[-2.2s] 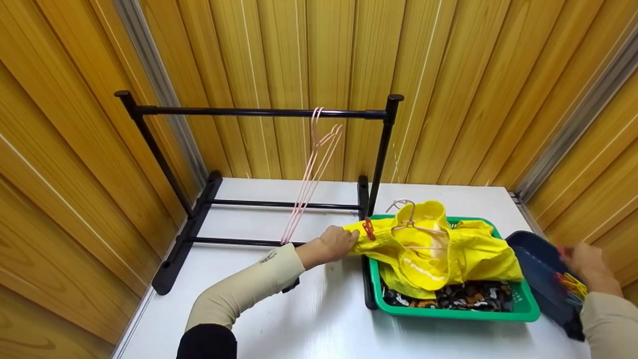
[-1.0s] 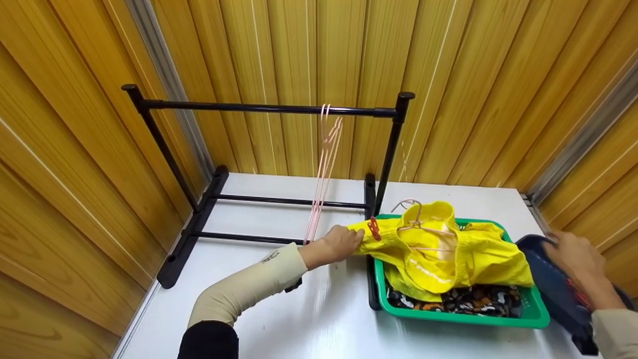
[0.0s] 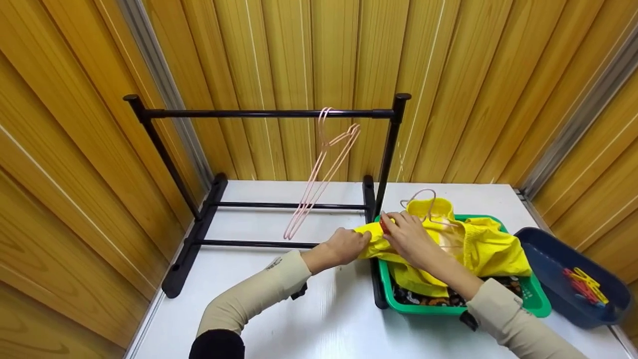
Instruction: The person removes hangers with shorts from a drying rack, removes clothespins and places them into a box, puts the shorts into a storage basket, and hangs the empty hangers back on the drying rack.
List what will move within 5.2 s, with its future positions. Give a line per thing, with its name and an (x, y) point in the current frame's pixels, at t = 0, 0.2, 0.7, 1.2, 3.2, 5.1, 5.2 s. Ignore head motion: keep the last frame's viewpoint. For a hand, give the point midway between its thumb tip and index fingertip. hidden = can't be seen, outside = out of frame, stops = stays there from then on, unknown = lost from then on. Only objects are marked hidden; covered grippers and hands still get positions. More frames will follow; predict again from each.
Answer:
pink hanger: (439, 231) (440, 231) (441, 234) (439, 235) (431, 232) (479, 229) (487, 226)
left hand: (366, 246) (366, 247) (367, 248) (367, 248) (368, 245) (422, 229) (412, 227)

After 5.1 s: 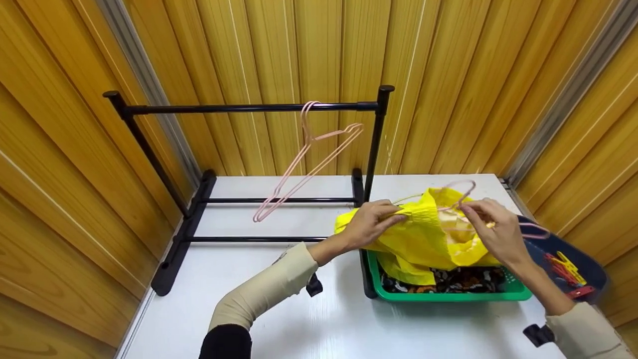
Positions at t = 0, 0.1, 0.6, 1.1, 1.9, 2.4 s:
yellow shorts: (431, 235) (431, 234) (431, 237) (431, 242) (446, 251) (442, 251)
pink hanger: (463, 217) (471, 214) (542, 194) (499, 233) (518, 216) (465, 217)
left hand: (408, 219) (399, 218) (366, 230) (384, 200) (414, 268) (399, 275)
right hand: (474, 209) (485, 206) (563, 187) (499, 226) (535, 213) (493, 218)

